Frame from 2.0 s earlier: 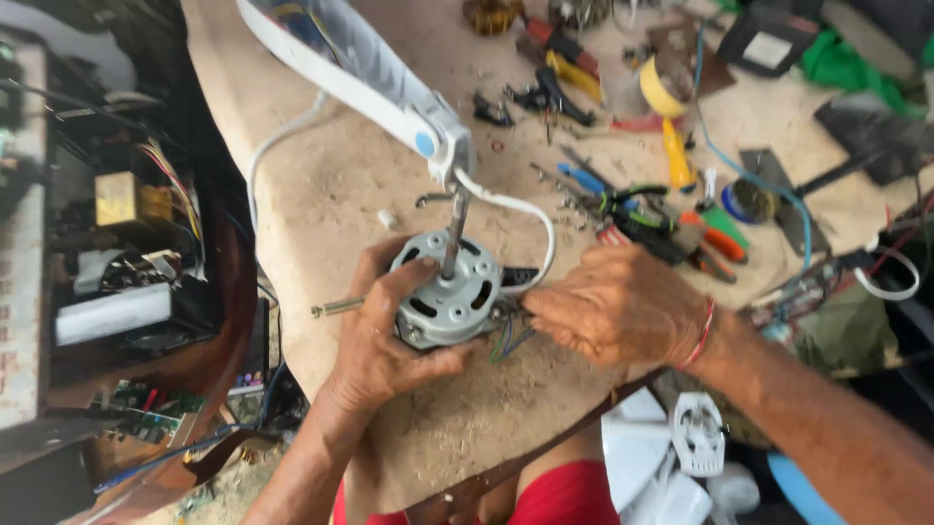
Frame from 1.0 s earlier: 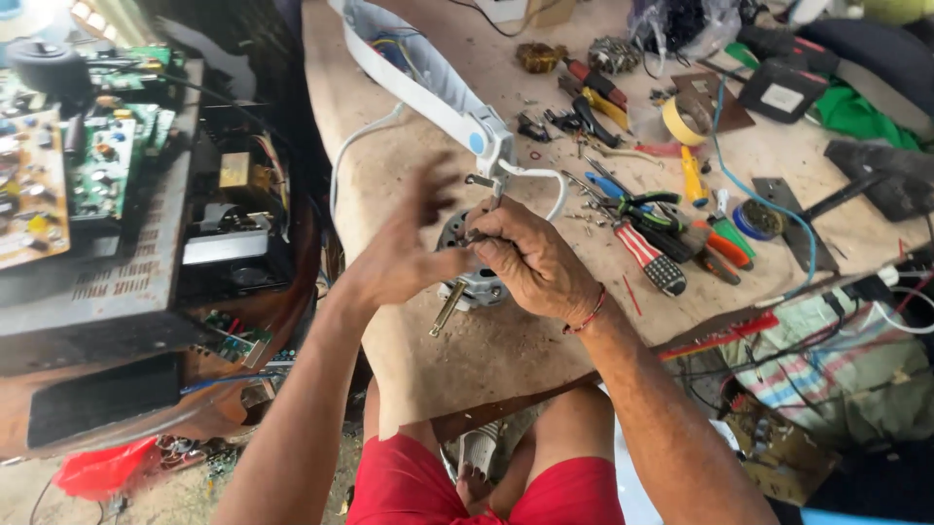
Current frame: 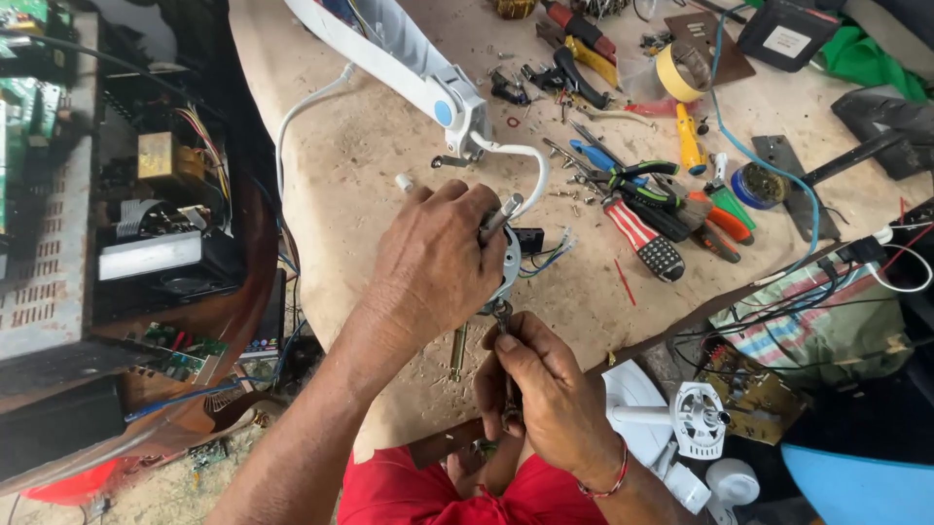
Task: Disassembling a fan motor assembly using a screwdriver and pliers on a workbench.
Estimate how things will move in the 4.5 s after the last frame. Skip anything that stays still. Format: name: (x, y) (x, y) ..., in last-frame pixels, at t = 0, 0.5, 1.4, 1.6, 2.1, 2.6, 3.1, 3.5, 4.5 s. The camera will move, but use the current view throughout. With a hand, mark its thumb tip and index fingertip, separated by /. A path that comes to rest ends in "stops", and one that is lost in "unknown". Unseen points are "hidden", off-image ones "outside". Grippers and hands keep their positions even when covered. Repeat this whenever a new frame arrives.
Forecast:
silver fan motor: (482, 265) (486, 268) (487, 283) (487, 283) (470, 276) (478, 248) (473, 300) (488, 306) (480, 312)
small open-end wrench: (508, 350) (507, 336) (485, 386) (478, 388) (570, 323) (520, 332) (566, 264) (583, 378) (518, 379)
left hand: (494, 228)/(483, 237) (502, 245)/(487, 240) (504, 261)/(494, 256) (504, 262)/(496, 256) (484, 231)/(473, 254) (472, 146)/(476, 201) (489, 239)/(469, 216) (499, 269)/(487, 282) (483, 299)/(502, 267)
right hand: (499, 337)/(486, 354) (501, 346)/(491, 370) (480, 363)/(465, 385) (476, 362)/(461, 375) (565, 338)/(543, 358) (516, 356)/(552, 318) (577, 242)/(557, 261) (589, 377)/(567, 384) (511, 369)/(492, 399)

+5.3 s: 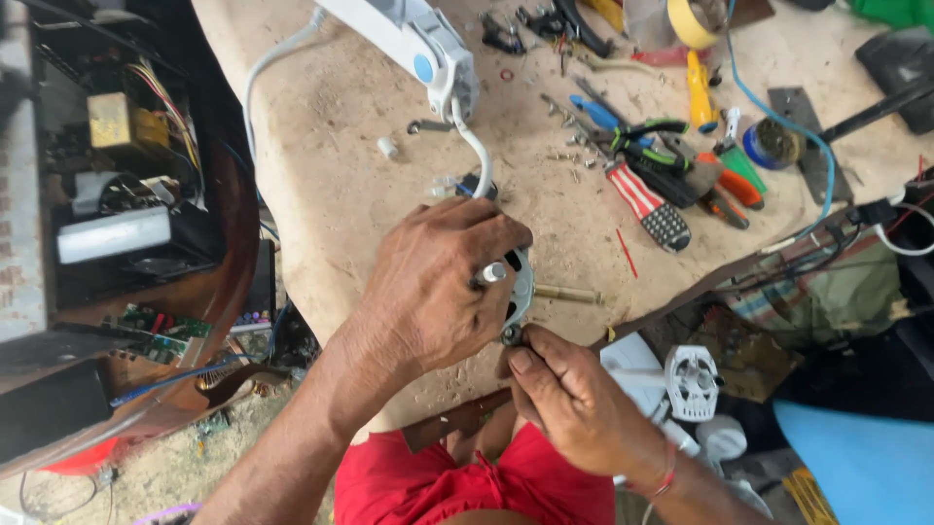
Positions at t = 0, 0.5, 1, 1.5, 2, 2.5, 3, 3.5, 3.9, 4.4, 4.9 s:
silver fan motor: (489, 286) (490, 296) (492, 288) (497, 295) (492, 292) (501, 297) (498, 312) (495, 295) (491, 292) (494, 303) (498, 296)
small open-end wrench: (518, 343) (540, 357) (526, 371) (538, 356) (550, 346) (535, 357) (531, 369) (548, 359) (531, 370) (523, 375) (540, 355)
left hand: (502, 289)/(526, 251) (504, 285)/(510, 256) (498, 275)/(508, 253) (515, 312)/(518, 271) (500, 306)/(532, 259) (515, 300)/(521, 278) (520, 320)/(528, 283) (511, 305)/(511, 288) (499, 292)/(518, 267) (501, 311)/(521, 282) (507, 291)/(536, 273)
right hand: (513, 364)/(522, 394) (538, 362)/(517, 384) (516, 354)/(501, 381) (527, 374)/(531, 394) (551, 359)/(554, 394) (525, 367)/(503, 387) (528, 379)/(521, 405) (568, 353)/(567, 386) (526, 387)/(504, 404) (519, 393)/(501, 409) (559, 353)/(513, 341)

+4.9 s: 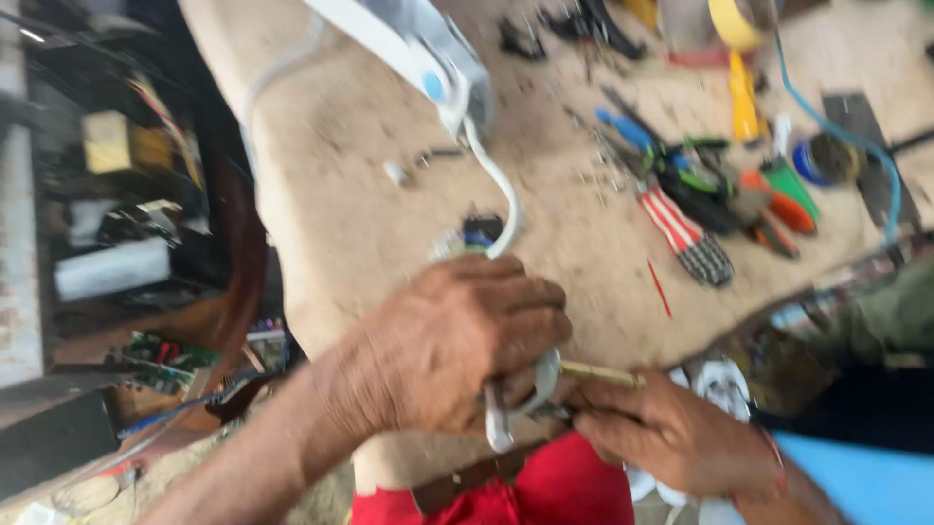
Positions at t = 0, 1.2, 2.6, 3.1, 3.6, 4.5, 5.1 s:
silver fan motor: (511, 362) (510, 368) (518, 335) (502, 337) (518, 360) (526, 367) (552, 347)
small open-end wrench: (558, 413) hidden (601, 399) (585, 357) (620, 396) (542, 435) (606, 452)
left hand: (521, 357)/(556, 335) (521, 362)/(554, 334) (544, 313)/(535, 307) (587, 337)/(539, 289) (570, 287)/(518, 244) (591, 334)/(550, 334) (608, 319)/(574, 327)
right hand: (579, 415)/(526, 392) (600, 429)/(581, 433) (575, 411)/(584, 385) (542, 370)/(577, 330) (618, 416)/(585, 406) (536, 460)/(524, 452) (602, 473)/(569, 482)

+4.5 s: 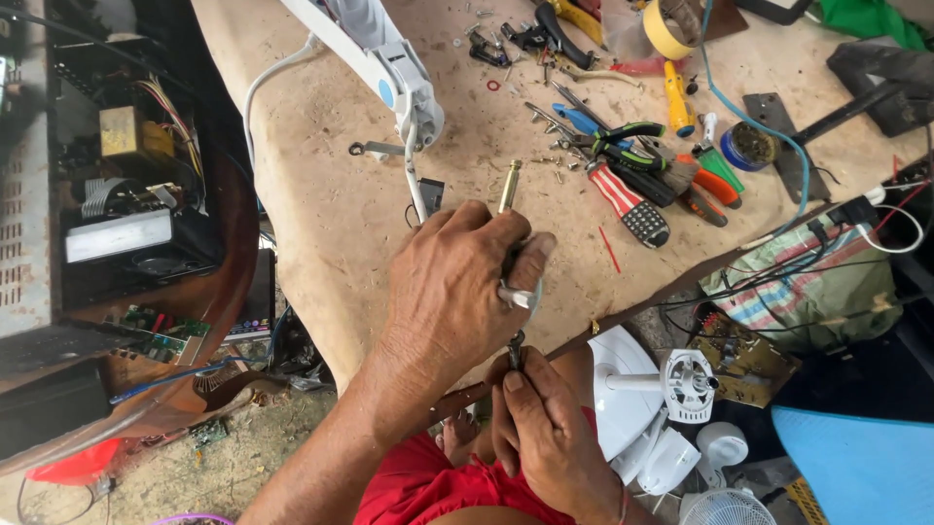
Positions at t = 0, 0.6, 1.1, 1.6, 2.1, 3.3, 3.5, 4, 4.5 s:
silver fan motor: (496, 277) (520, 271) (506, 270) (489, 268) (439, 263) (455, 257) stops
small open-end wrench: (515, 357) (565, 359) (510, 358) (590, 332) (572, 249) (578, 237) stops
American flag handle screwdriver: (620, 197) (620, 197) (620, 197) (620, 197) (620, 197) (620, 197) (620, 197) (632, 187) (643, 265)
left hand: (545, 242)/(516, 253) (564, 245)/(537, 256) (541, 233)/(515, 243) (548, 213)/(528, 163) (401, 149)/(422, 144) (399, 209)/(400, 242) (427, 276)/(401, 214) (463, 270)/(423, 216) (470, 282)/(424, 212)
right hand: (510, 378)/(501, 380) (564, 377)/(538, 392) (495, 369)/(472, 377) (582, 346)/(565, 359) (579, 267)/(567, 245) (497, 310)/(485, 273) (485, 315)/(487, 258) (649, 210)/(656, 189) (679, 295)/(656, 273)

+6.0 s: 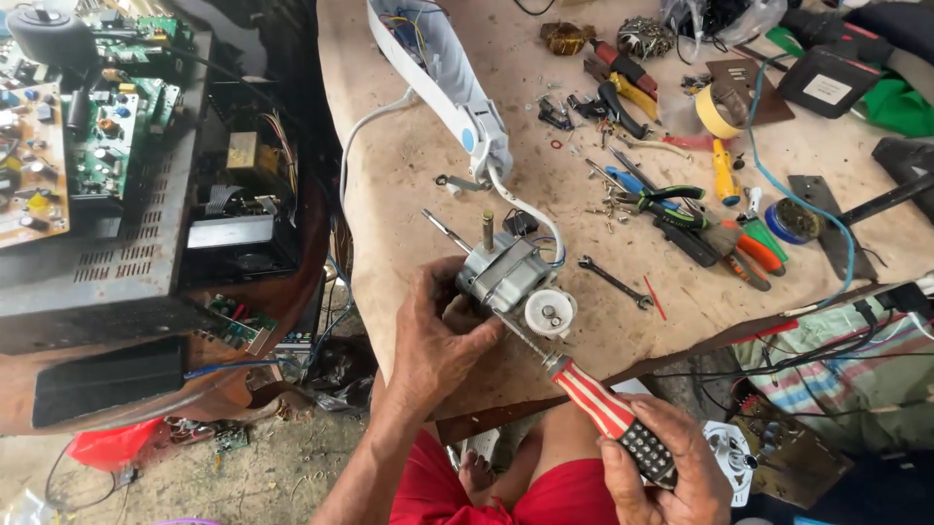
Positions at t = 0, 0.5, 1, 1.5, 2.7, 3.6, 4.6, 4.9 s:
American flag handle screwdriver: (594, 401) (594, 388) (590, 389) (600, 384) (587, 384) stops
left hand: (504, 317)/(467, 273) (508, 319)/(475, 277) (509, 320)/(480, 275) (463, 285)/(479, 274) stops
right hand: (614, 440)/(642, 402) (613, 427)/(636, 390) (599, 435)/(632, 406) (645, 431)/(658, 388) (635, 432)/(654, 384) (629, 435)/(669, 395) (628, 440)/(671, 396) (634, 433)/(671, 388)

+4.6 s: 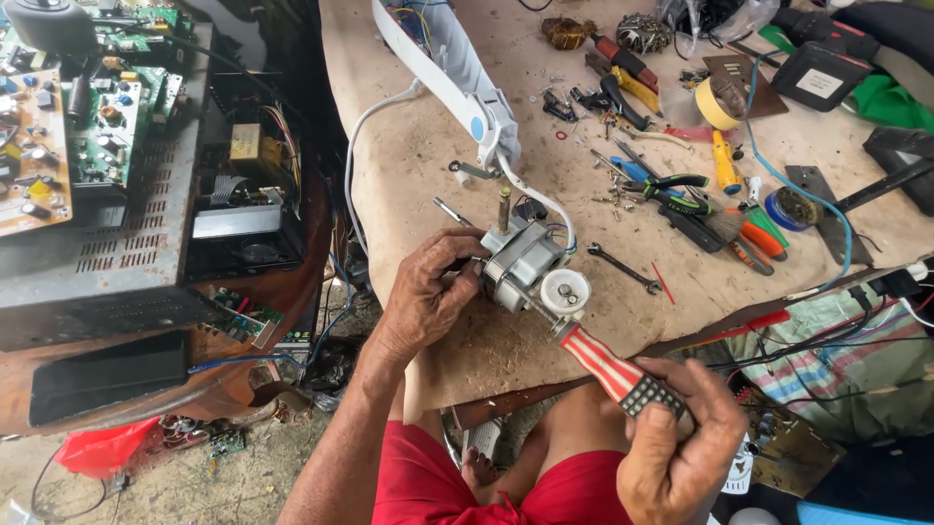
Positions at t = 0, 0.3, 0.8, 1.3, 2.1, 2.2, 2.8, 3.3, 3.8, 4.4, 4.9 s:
American flag handle screwdriver: (603, 365) (607, 363) (609, 369) (608, 367) (619, 378) (621, 380) (561, 370) (575, 390) (561, 344) hidden hidden
left hand: (475, 267)/(486, 255) (473, 269)/(485, 255) (475, 269)/(485, 254) (483, 270)/(486, 252) (475, 269)/(487, 257) (476, 269)/(489, 255) (476, 269)/(485, 256) (473, 263)/(486, 254) (477, 277)/(482, 267) (482, 273)/(489, 268) (482, 274)/(487, 282)
right hand: (651, 413)/(690, 369) (656, 407)/(689, 363) (647, 408)/(672, 376) (646, 405)/(668, 373) (663, 408)/(678, 392) (663, 413)/(679, 396) (556, 377)/(547, 331) (565, 396)/(544, 347) (571, 360)/(530, 342) (501, 289)/(515, 273) (527, 288)/(526, 290)

